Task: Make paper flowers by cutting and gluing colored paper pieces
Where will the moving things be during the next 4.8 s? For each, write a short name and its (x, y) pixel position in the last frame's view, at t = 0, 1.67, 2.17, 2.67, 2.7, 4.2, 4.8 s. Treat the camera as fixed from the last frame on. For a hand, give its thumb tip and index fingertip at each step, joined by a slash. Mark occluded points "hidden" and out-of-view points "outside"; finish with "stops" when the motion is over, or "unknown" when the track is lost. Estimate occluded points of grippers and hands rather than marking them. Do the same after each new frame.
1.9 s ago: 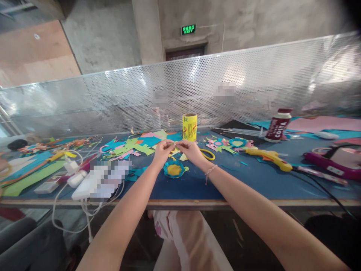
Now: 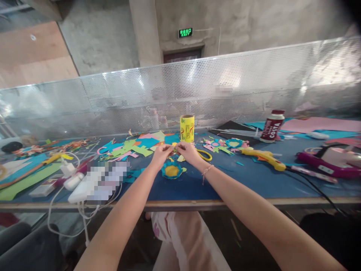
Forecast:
yellow hot glue gun: (265, 156) (260, 155) (254, 137) (197, 146) (196, 147) (245, 153) (257, 156)
right hand: (176, 148)/(176, 151) (252, 157)/(261, 159) (245, 143)/(250, 148) (203, 154)/(208, 148) (203, 154)/(207, 148) (231, 143)/(236, 147) (177, 153)/(172, 148)

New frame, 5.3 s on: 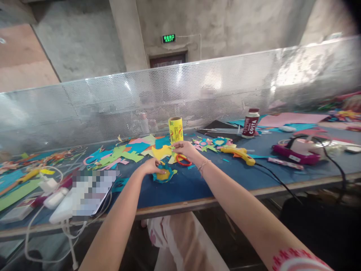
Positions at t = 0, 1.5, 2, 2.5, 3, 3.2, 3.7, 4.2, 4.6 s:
blue paper flower with yellow center: (163, 174) (162, 163) stops
left hand: (163, 172)/(160, 165) (163, 157)/(159, 154) stops
right hand: (172, 151)/(172, 147) (168, 153)/(169, 151) stops

